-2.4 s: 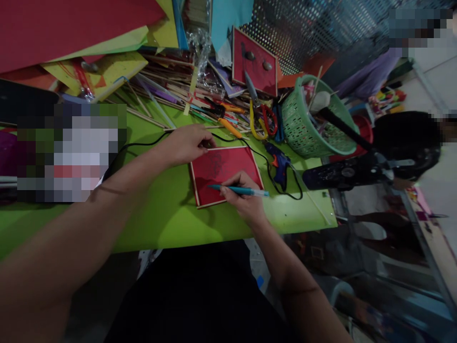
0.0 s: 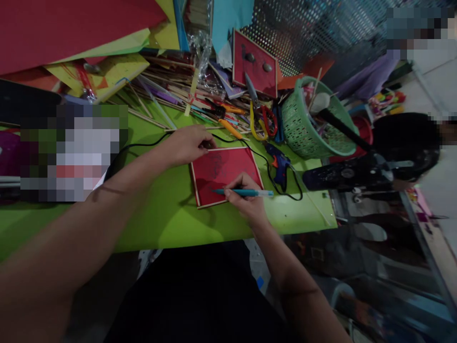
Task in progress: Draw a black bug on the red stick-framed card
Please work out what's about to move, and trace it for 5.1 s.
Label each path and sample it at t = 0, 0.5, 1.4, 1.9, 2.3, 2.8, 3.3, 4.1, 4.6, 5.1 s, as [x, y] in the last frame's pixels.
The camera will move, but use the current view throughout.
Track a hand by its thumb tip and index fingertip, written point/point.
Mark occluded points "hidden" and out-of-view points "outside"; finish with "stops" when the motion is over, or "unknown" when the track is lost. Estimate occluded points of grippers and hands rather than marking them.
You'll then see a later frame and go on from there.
right hand: [222, 190]/[230, 192] [219, 190]/[227, 192] [220, 192]/[227, 194] [227, 183]/[232, 182] [229, 182]/[232, 181] [219, 182]/[230, 182] [219, 184]/[228, 185] [218, 183]/[227, 184] [222, 183]/[231, 185] [222, 182]/[232, 185]

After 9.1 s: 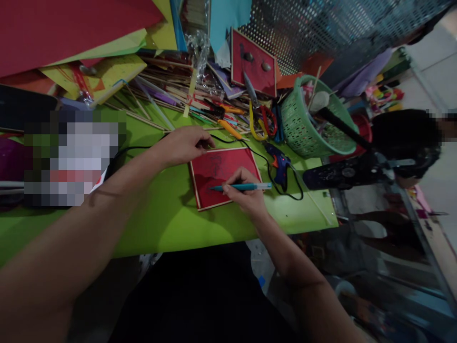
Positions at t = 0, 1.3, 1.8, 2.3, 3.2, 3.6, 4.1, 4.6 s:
teal pen: [241, 187] [256, 191] [265, 202] [275, 214] [245, 191] stops
right hand: [219, 187]/[228, 187] [241, 193]/[234, 192] unknown

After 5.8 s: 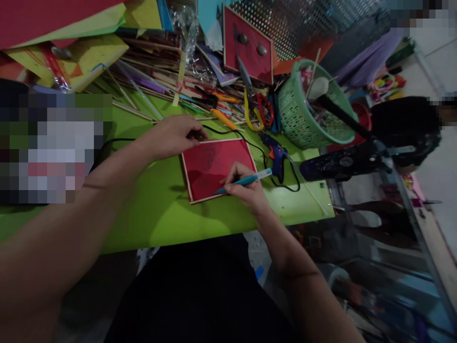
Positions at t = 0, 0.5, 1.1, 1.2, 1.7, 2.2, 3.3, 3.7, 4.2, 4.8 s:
right hand: [223, 187]/[230, 186] [224, 185]/[231, 186] [222, 187]/[231, 187] [223, 187]/[231, 187] [223, 182]/[231, 184] [228, 177]/[235, 180] [230, 177]/[236, 180] [228, 181]/[235, 183] [224, 186]/[232, 187] [224, 182]/[232, 184]

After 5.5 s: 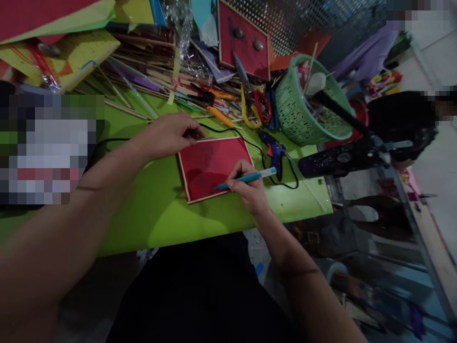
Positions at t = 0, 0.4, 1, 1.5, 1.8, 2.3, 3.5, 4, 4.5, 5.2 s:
teal pen: [246, 179] [244, 183] [234, 186] [228, 185] [229, 186] [235, 182] [232, 182] [230, 183] [233, 183] [240, 181]
right hand: [224, 181]/[232, 181] [221, 187]/[230, 187] [210, 189]/[222, 188] [202, 189]/[214, 188] [203, 189]/[216, 189] [211, 187]/[222, 188] [206, 185]/[220, 185] [205, 187]/[217, 187] [208, 188]/[221, 186] [215, 187]/[227, 187]

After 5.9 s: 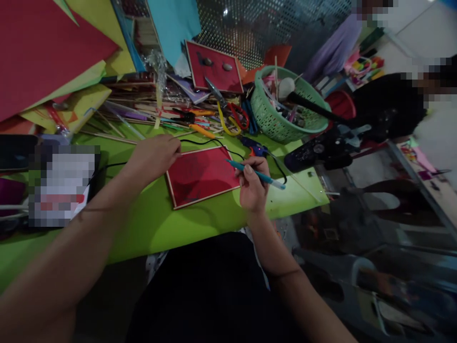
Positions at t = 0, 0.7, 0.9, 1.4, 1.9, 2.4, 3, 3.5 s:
teal pen: [256, 174] [264, 173] [267, 172] [263, 164] [258, 165] [237, 159] [183, 124] [133, 136]
red stick-framed card: [202, 176] [202, 176] [202, 176] [197, 193] [208, 191] stops
left hand: [174, 153]/[176, 156] [180, 152]/[178, 148] [179, 156]/[177, 152] [177, 169]/[180, 168] [182, 154]/[184, 151] [148, 143]/[150, 145] [207, 175]/[204, 176] [206, 183]/[207, 184]
right hand: [245, 162]/[244, 167] [259, 162]/[256, 163] [262, 161]/[257, 163] [259, 153]/[255, 158] [250, 156]/[249, 159] [250, 159]/[235, 156] [179, 128]/[174, 124] [150, 136]/[137, 130]

